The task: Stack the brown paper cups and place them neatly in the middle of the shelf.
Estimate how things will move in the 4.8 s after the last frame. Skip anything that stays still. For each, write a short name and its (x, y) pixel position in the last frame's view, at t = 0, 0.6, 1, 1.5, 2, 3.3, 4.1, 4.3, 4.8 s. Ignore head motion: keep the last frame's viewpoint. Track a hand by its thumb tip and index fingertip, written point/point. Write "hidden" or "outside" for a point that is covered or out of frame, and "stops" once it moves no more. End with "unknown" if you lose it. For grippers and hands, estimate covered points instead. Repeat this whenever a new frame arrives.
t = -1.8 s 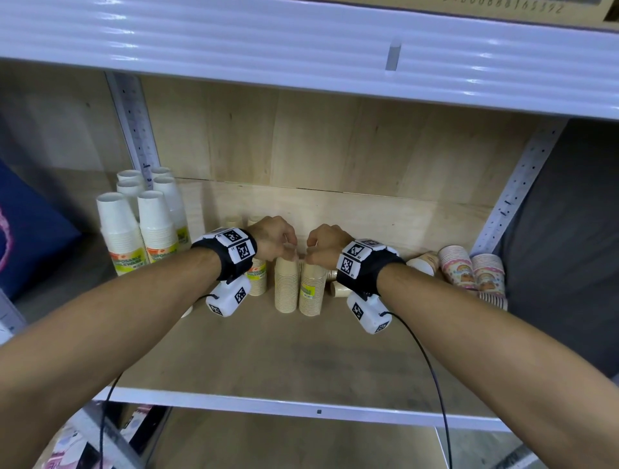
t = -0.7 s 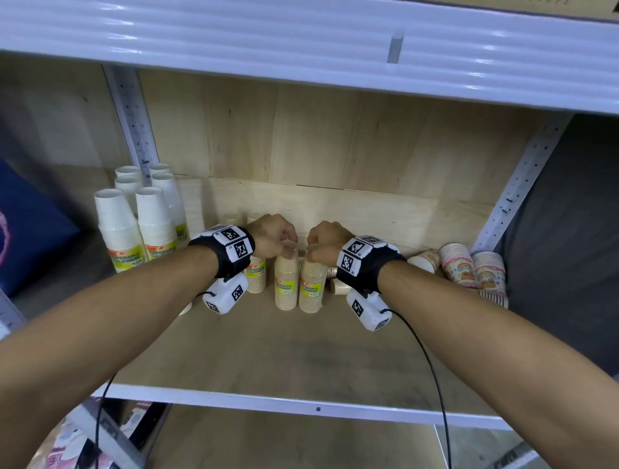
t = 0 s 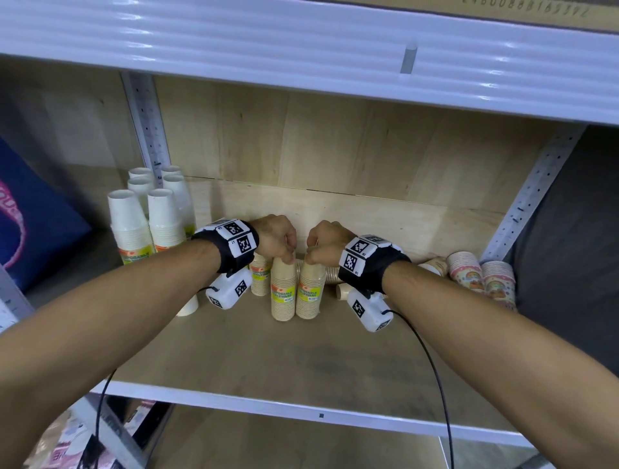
stack of brown paper cups: (282, 289) (230, 285) (225, 283) (227, 252) stops
stack of brown paper cups: (310, 288) (260, 287) (253, 284) (248, 250) stops
stack of brown paper cups: hidden hidden hidden (338, 254) (338, 254) (333, 256) (334, 265) (333, 268) (334, 270)
stack of brown paper cups: hidden hidden hidden (367, 288) (367, 288) (371, 266) (355, 273) stops
left hand: (293, 262)/(293, 252) (235, 260)/(241, 252) (230, 256)/(236, 248) (271, 216)/(274, 205) (329, 258)/(335, 243) (334, 270)/(331, 242) (349, 252)/(337, 236) (352, 243)/(340, 237) (351, 243)/(342, 233)
right hand: (309, 259)/(312, 250) (258, 263)/(261, 254) (248, 257)/(251, 250) (287, 230)/(288, 218) (357, 273)/(358, 256) (361, 271)/(370, 251) (348, 255)/(361, 243) (349, 250)/(362, 244) (358, 248)/(365, 241)

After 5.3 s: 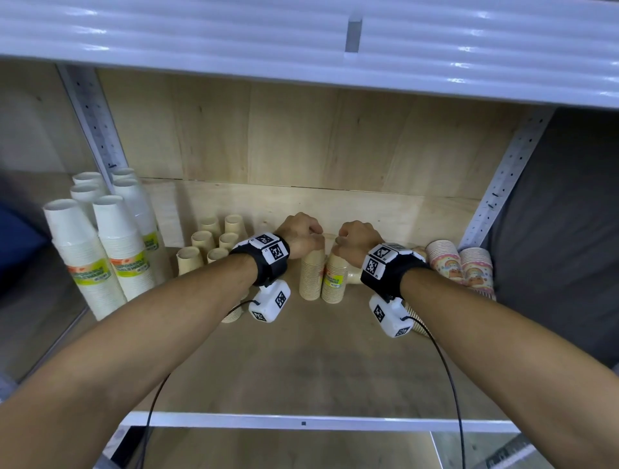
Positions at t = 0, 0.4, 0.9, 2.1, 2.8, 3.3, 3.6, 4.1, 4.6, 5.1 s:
stack of brown paper cups: (311, 272) (313, 274) (314, 274) (201, 334) (166, 329) (181, 285) stops
stack of brown paper cups: (335, 276) (337, 277) (338, 278) (238, 330) (201, 331) (210, 314) stops
stack of brown paper cups: (354, 277) (354, 277) (354, 277) (354, 277) (354, 277) (354, 277) (354, 277) (340, 321) (341, 320) (340, 287)
stack of brown paper cups: (418, 322) (418, 322) (418, 322) (418, 322) (418, 322) (418, 322) (418, 322) (434, 326) (433, 327) (413, 304)
left hand: (324, 240)/(321, 232) (325, 243)/(324, 233) (324, 244)/(324, 233) (195, 288)/(208, 278) (172, 280)/(194, 278) (242, 239)/(252, 230) (324, 285)/(327, 264) (349, 333)/(362, 305) (344, 335)/(356, 309) (346, 299)/(358, 271)
right hand: (336, 244)/(341, 243) (338, 247)/(343, 243) (338, 248)/(341, 245) (229, 292)/(235, 276) (205, 291)/(219, 275) (272, 263)/(280, 246) (368, 264)/(369, 258) (440, 336)/(436, 308) (445, 348)/(451, 321) (424, 309)/(428, 289)

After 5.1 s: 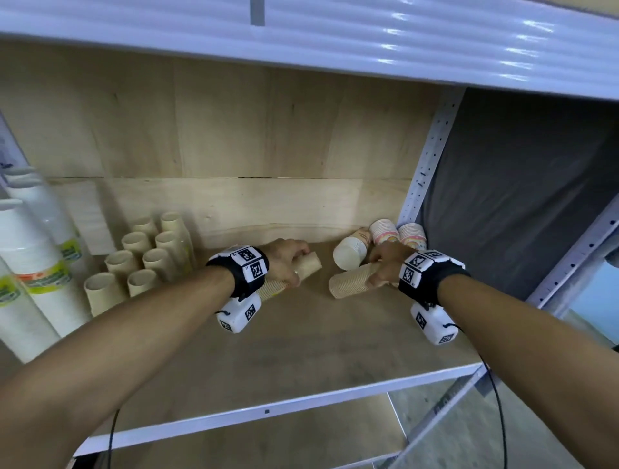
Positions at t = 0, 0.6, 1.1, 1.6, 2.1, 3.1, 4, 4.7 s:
stack of brown paper cups: (291, 275) (277, 262) (278, 265) (279, 266) (278, 267) (212, 313) (102, 359) (102, 336)
stack of brown paper cups: (359, 280) (310, 270) (303, 267) (303, 265) (302, 266) (248, 307) (149, 354) (146, 324)
left hand: (298, 285)/(307, 257) (285, 263)/(281, 234) (291, 241)/(283, 229) (290, 236)/(289, 225) (289, 237)/(291, 225) (204, 276)/(219, 269) (84, 329)/(116, 316) (128, 251)/(151, 241)
right hand: (370, 284)/(372, 265) (311, 260)/(314, 243) (306, 246)/(307, 231) (302, 242)/(306, 229) (301, 241)/(305, 231) (236, 284)/(242, 264) (126, 329)/(137, 295) (172, 276)/(186, 263)

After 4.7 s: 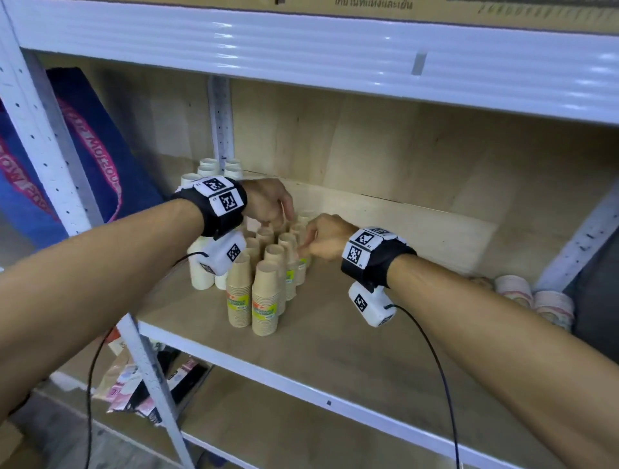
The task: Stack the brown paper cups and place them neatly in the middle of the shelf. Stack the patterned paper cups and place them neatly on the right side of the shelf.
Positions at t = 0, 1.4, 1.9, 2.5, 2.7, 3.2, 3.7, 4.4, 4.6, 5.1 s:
orange patterned cup stack: hidden (473, 290) (473, 293) (460, 267) (440, 250) (369, 256) (346, 276) (352, 277) stops
orange patterned cup stack: hidden (518, 328) (511, 338) (506, 318) (490, 301) (444, 279) (430, 285) (438, 284) stops
left hand: (275, 226)/(291, 224) (486, 293)/(475, 274) (479, 305)/(471, 280) (452, 287)/(455, 261) (433, 277)/(430, 250) (367, 282)/(359, 250) (351, 302)/(334, 268) (392, 226)/(370, 185) (433, 215)/(413, 171) (527, 274)/(509, 232)
right hand: (296, 254)/(308, 248) (492, 319)/(512, 307) (501, 354)/(511, 323) (486, 325)/(499, 298) (469, 307)/(482, 285) (429, 280)/(454, 266) (416, 284)/(441, 272) (447, 254)/(483, 238) (490, 249)/(528, 232) (564, 291)/(588, 289)

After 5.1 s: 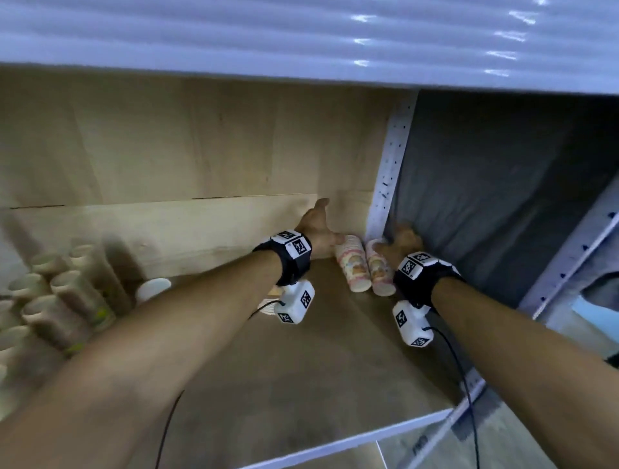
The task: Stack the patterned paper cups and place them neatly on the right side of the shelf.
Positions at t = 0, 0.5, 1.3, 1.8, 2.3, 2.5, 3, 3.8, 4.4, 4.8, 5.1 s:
orange patterned cup stack: (270, 302) (270, 302) (270, 302) (270, 302) (270, 302) (270, 302) (270, 302) (270, 302) (271, 286) (270, 280) (274, 260)
pink patterned cup stack: (353, 263) (354, 259) (352, 257) (360, 233) (283, 263) (237, 293) (210, 310) (215, 316) stops
pink patterned cup stack: (380, 267) (381, 261) (380, 262) (369, 262) (346, 267) (328, 279) (305, 290) (305, 285) (305, 283) (308, 278) (314, 261)
left hand: (346, 238)/(324, 200) (372, 264)/(345, 245) (371, 270)/(338, 250) (359, 232)/(335, 210) (284, 230)/(285, 219) (244, 260)/(247, 244) (220, 291)/(226, 269) (247, 260)/(247, 242) (288, 262)/(271, 251) (285, 258)/(273, 244) (281, 242)/(282, 230)
right hand: (377, 242)/(393, 232) (380, 263)/(394, 255) (373, 271)/(392, 260) (371, 251)/(388, 250) (354, 248)/(359, 237) (330, 257)/(337, 244) (299, 264)/(305, 248) (294, 253)/(304, 232) (299, 253)/(310, 246) (304, 249)/(310, 231) (310, 247)/(311, 229)

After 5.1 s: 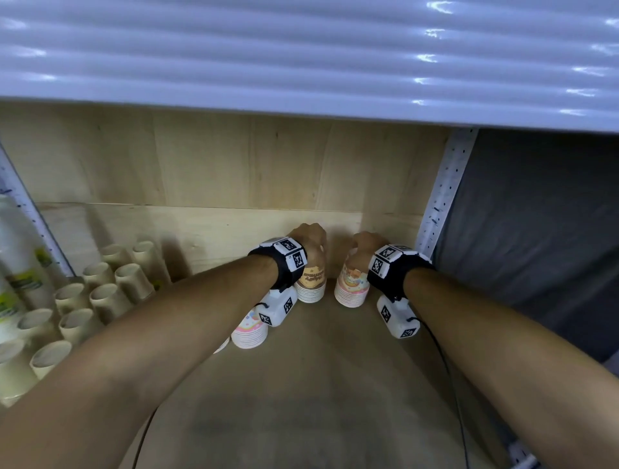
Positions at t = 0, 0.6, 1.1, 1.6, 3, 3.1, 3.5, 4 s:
orange patterned cup stack: (221, 345) (221, 345) (221, 345) (221, 345) (183, 339) (195, 333) (266, 316) (322, 302)
orange patterned cup stack: (311, 278) (323, 270) (323, 269) (310, 273) stops
pink patterned cup stack: (251, 329) (251, 329) (251, 329) (251, 329) (254, 316) (264, 314) (332, 310) (366, 307)
pink patterned cup stack: (352, 283) (355, 268) (354, 269) (344, 273) (344, 273) (344, 273) hidden hidden
left hand: (321, 259)/(323, 246) (331, 257)/(334, 242) (330, 256)/(332, 244) (284, 231)/(295, 217) (219, 299)/(222, 274) (230, 294)/(233, 269) (288, 284)/(292, 260) (335, 279)/(332, 264)
right hand: (349, 266)/(352, 248) (349, 255)/(341, 244) (351, 252)/(345, 242) (323, 238)/(321, 217) (243, 295)/(261, 277) (252, 291)/(272, 279) (315, 285)/(330, 272) (354, 283)/(361, 268)

